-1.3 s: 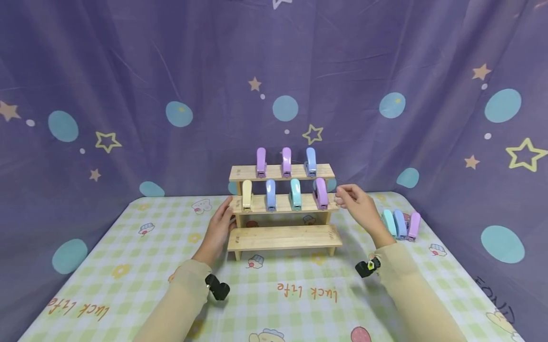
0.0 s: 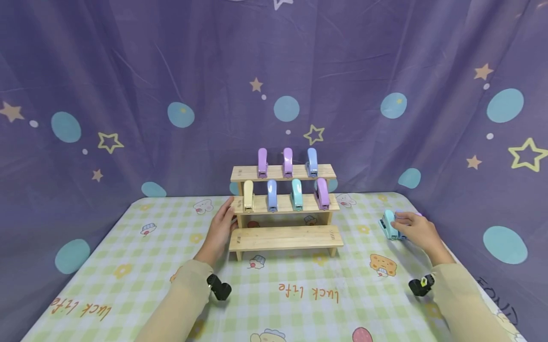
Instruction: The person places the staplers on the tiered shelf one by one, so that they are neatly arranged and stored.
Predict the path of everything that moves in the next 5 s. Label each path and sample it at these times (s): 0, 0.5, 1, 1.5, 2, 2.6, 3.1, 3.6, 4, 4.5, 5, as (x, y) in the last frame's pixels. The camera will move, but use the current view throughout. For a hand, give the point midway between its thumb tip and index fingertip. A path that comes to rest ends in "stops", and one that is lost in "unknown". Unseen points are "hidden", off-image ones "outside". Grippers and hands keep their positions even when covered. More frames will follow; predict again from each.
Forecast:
teal stapler: (390, 224) (388, 224) (386, 223) (385, 223) (383, 223) (379, 227) (371, 225) (358, 223) (341, 228) (309, 233) (282, 230)
right hand: (387, 218) (385, 224) (380, 227) (376, 232) (377, 233) (374, 235) (365, 232) (355, 233) (339, 239) (308, 242) (278, 241)

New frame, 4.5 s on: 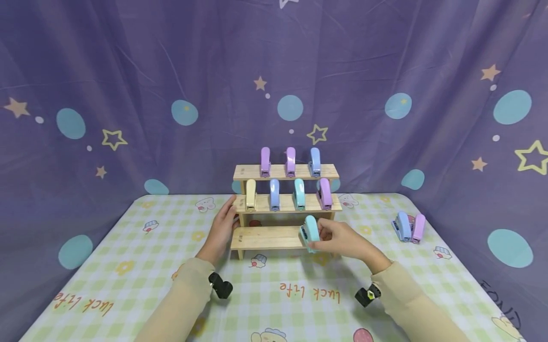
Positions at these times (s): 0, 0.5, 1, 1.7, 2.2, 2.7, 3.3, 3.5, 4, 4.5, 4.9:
teal stapler: (311, 233) (284, 230) (266, 229) (262, 229) stops
right hand: (310, 242) (280, 241) (261, 239) (255, 238) (255, 237) (255, 235) (268, 235) (277, 234) (318, 229) (369, 217) (392, 217)

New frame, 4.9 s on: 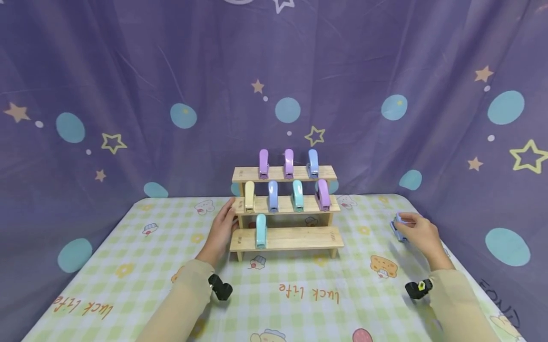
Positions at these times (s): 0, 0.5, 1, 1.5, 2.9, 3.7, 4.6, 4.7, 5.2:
blue stapler: (400, 227) (400, 226) (399, 226) (397, 226) (377, 226) (344, 228) (299, 231) (295, 231) (286, 230)
right hand: (390, 217) (395, 222) (392, 227) (388, 232) (371, 232) (339, 236) (295, 240) (291, 240) (281, 240)

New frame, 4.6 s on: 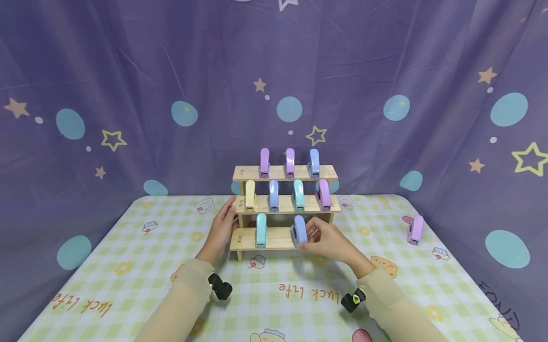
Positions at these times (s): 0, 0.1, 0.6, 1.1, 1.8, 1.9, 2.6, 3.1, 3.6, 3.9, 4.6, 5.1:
blue stapler: (300, 231) (296, 231) (287, 230) stops
right hand: (295, 240) (292, 239) (281, 240) (280, 238) (280, 236) (280, 236) (298, 235) (327, 232) (375, 225) (398, 225) (412, 230) (410, 230)

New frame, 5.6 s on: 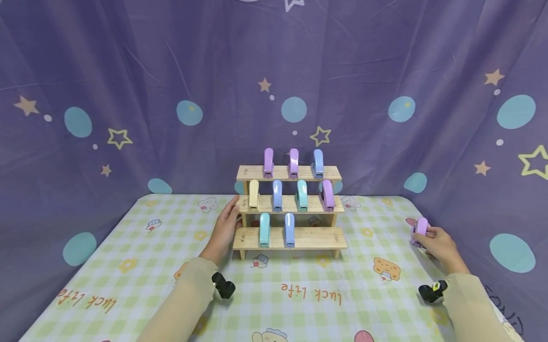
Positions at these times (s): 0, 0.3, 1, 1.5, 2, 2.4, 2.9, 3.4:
purple stapler: (420, 231) (415, 231) (390, 225) (367, 229) (341, 231) (327, 230) (320, 229) hidden
right hand: (413, 233) (408, 232) (382, 230) (358, 232) (335, 235) (320, 235) (312, 234) unknown

